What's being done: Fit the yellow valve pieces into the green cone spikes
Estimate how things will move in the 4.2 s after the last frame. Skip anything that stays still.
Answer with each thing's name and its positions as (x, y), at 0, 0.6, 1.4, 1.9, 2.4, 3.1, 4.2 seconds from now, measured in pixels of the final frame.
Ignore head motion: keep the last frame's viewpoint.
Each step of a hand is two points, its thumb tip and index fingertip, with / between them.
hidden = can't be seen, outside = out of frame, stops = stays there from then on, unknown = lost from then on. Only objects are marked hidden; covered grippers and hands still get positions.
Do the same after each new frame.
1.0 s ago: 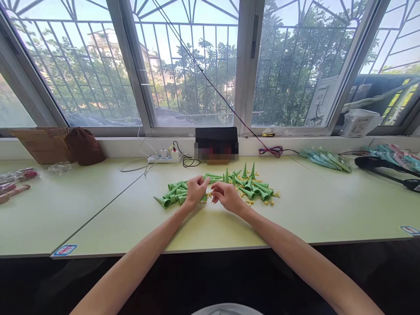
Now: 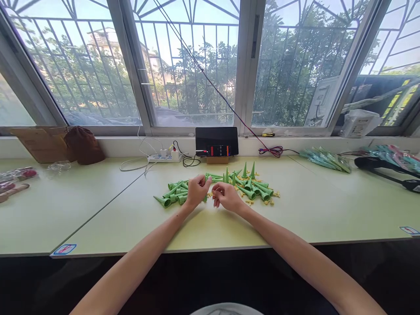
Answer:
green cone spike: hidden (201, 188) (201, 188) (200, 189) (203, 195) (207, 196) (209, 197)
yellow valve piece: hidden hidden (208, 195) (210, 194) (212, 194) (215, 196) (217, 195)
left hand: (210, 178)/(201, 187) (201, 172)/(194, 183) (195, 172)/(189, 181) (198, 174)/(192, 183) (205, 179)/(198, 186) (213, 180)/(205, 189) (217, 187)/(205, 192)
right hand: (212, 192)/(213, 194) (212, 195)/(213, 198) (189, 227)/(182, 217) (209, 206)/(203, 205) (216, 199)/(211, 197) (218, 196)/(218, 201) (219, 196)/(220, 198)

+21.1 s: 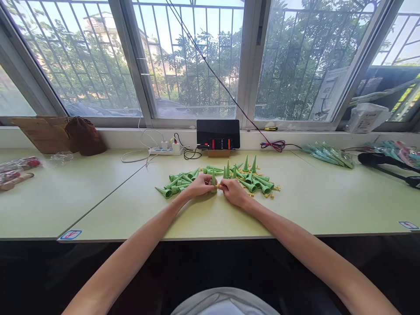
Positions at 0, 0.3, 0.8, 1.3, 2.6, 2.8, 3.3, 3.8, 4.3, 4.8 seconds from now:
green cone spike: (214, 180) (214, 180) (214, 179) (215, 178) (217, 173) (218, 172) (217, 181) (217, 181) (218, 178) (219, 177)
left hand: (218, 189)/(216, 188) (218, 188)/(215, 187) (218, 186)/(217, 185) (218, 184)/(219, 182) (220, 178)/(217, 185) (220, 178)/(214, 186) (221, 179)/(213, 189) (220, 181)/(211, 189) (221, 178)/(213, 187) (220, 175)/(216, 184)
right hand: (221, 187)/(223, 193) (220, 186)/(223, 193) (221, 182)/(223, 191) (218, 178)/(223, 185) (220, 179)/(226, 184) (217, 180)/(224, 187) (216, 187)/(222, 195) (216, 189)/(220, 196) (214, 183)/(220, 194) (217, 179)/(222, 188)

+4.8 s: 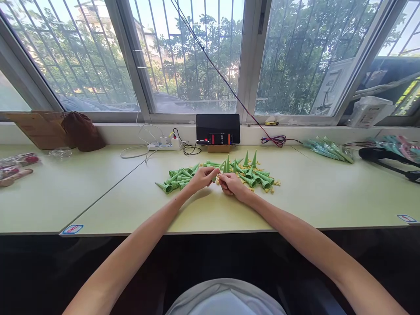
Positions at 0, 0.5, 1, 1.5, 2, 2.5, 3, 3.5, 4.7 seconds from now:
left hand: (220, 170)/(216, 180) (220, 172)/(222, 170) (221, 175)/(222, 171) (220, 173)/(222, 172) (220, 174)/(217, 178) (219, 173)/(215, 179) (220, 174)/(218, 176) stops

